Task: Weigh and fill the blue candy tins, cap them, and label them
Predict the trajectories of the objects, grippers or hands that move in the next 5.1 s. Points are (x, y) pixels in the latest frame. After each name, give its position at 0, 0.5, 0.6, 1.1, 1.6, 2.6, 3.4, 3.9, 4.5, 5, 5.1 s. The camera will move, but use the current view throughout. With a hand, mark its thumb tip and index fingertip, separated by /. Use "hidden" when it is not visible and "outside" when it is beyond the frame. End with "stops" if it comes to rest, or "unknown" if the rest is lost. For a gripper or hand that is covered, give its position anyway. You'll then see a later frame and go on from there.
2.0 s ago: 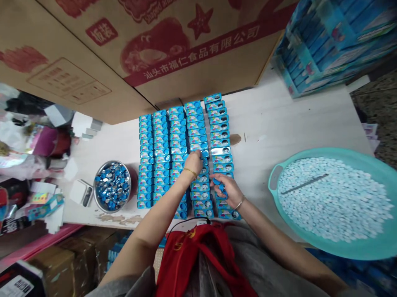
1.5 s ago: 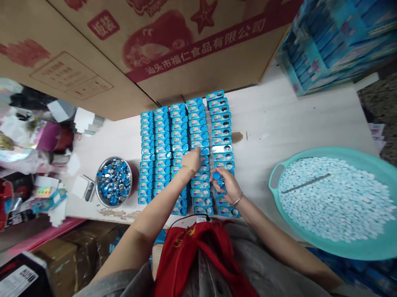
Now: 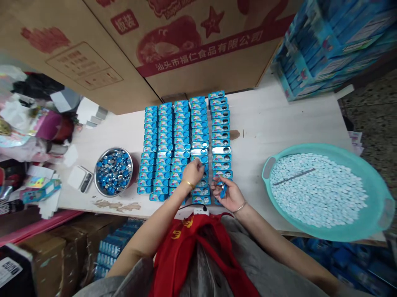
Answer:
left hand: (204, 169)/(204, 169) (206, 166)/(200, 165) (208, 169)/(205, 167) (205, 179)/(205, 178) (204, 173)/(193, 154) (205, 183)/(201, 181) (207, 194)/(205, 194) (209, 197)/(205, 194) (138, 224)/(140, 226) (131, 230)/(132, 229) (129, 228)/(131, 228)
right hand: (218, 176)/(217, 179) (219, 173)/(213, 176) (218, 173)/(213, 176) (208, 184)/(207, 178) (207, 186)/(205, 175) (209, 198)/(207, 185) (216, 196)/(217, 187) (209, 202)/(213, 191) (111, 196)/(110, 180) (118, 186)/(116, 183) (113, 182)/(116, 180)

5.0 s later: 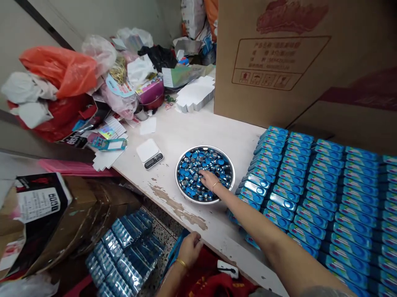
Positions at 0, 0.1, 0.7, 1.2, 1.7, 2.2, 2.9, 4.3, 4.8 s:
handful of blue caps: hidden (207, 170) (212, 184) outside outside outside outside outside outside
left hand: (201, 243)/(202, 242) (202, 240)/(202, 240) (213, 186)/(208, 180) (282, 264)/(276, 257) outside outside outside outside outside
right hand: (201, 179)/(198, 173) (202, 173)/(202, 170) (212, 173)/(215, 174) outside/(350, 292) outside outside outside outside outside

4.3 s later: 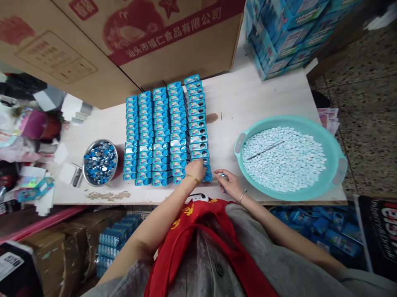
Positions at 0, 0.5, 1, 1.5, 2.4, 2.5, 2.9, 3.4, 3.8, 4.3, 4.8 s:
handful of blue caps: (223, 177) (226, 184) (223, 181) (220, 176) (218, 167) (219, 166) (216, 167) (214, 164) (215, 163) (213, 157) (212, 147)
left hand: (206, 168)/(204, 167) (208, 170)/(203, 170) (202, 163)/(201, 163) (205, 161)/(200, 161) (198, 153)/(201, 152) (200, 151)/(201, 150) (203, 152)/(197, 152) (200, 144)/(199, 144) (201, 145)/(195, 145) (206, 143)/(205, 144) (201, 137)/(194, 137)
right hand: (215, 175)/(215, 175) (221, 173)/(219, 175) (218, 171)/(217, 171) (217, 162)/(216, 170) (215, 156)/(212, 160) (216, 156)/(212, 159) (214, 153)/(212, 149) (212, 145)/(205, 147) (215, 142)/(202, 147) (215, 138)/(206, 149) (212, 138)/(209, 144)

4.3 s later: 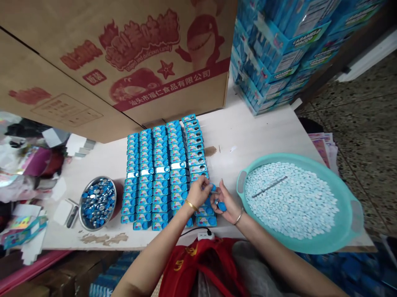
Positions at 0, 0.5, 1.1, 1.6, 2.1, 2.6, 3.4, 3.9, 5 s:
handful of blue caps: (220, 204) (218, 193) (215, 187) (213, 183) (211, 180) (211, 175) hidden hidden hidden
left hand: (211, 186)/(210, 186) (205, 175)/(198, 175) (202, 169)/(201, 169) (204, 168)/(199, 168) (201, 164)/(200, 164) (202, 161)/(196, 160) (200, 154)/(195, 154) (190, 183)/(186, 177) (113, 256)/(117, 258)
right hand: (220, 182)/(212, 194) (217, 183)/(214, 188) (216, 178)/(213, 180) (211, 176)/(212, 171) (210, 173)/(210, 168) (211, 167)/(211, 170) (215, 165)/(214, 170) unknown

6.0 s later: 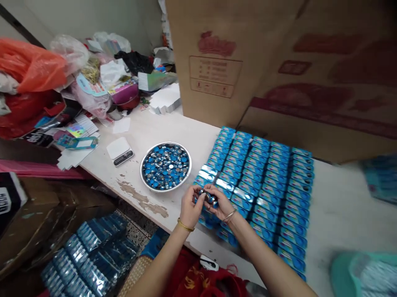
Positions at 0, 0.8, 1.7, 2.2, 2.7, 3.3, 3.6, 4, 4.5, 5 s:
handful of blue caps: (209, 198) (385, 242) (349, 190) (356, 190) (350, 186) (358, 184) (362, 182) (357, 177) (360, 173) (352, 175)
left hand: (204, 194)/(202, 191) (333, 192)/(333, 192) (341, 182)/(336, 181) (316, 170)/(306, 166) (336, 173)/(336, 174) (317, 164)/(305, 157) (346, 173)/(337, 174) (344, 174)/(344, 175) (345, 167)/(340, 168) (317, 153)/(314, 153)
right hand: (206, 189)/(206, 190) (387, 222)/(365, 223) (361, 180)/(346, 185) (369, 181)/(345, 181) (359, 174)/(342, 178) (366, 175)/(351, 178) (374, 173)/(354, 175) (369, 167)/(347, 166) (365, 166)/(352, 164) (363, 168)/(343, 168)

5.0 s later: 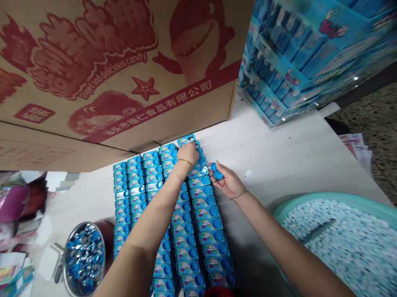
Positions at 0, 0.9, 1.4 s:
handful of blue caps: (216, 172) (213, 167) (210, 165)
left hand: (196, 152)/(196, 151) (195, 147)/(194, 147) (195, 147)/(188, 145)

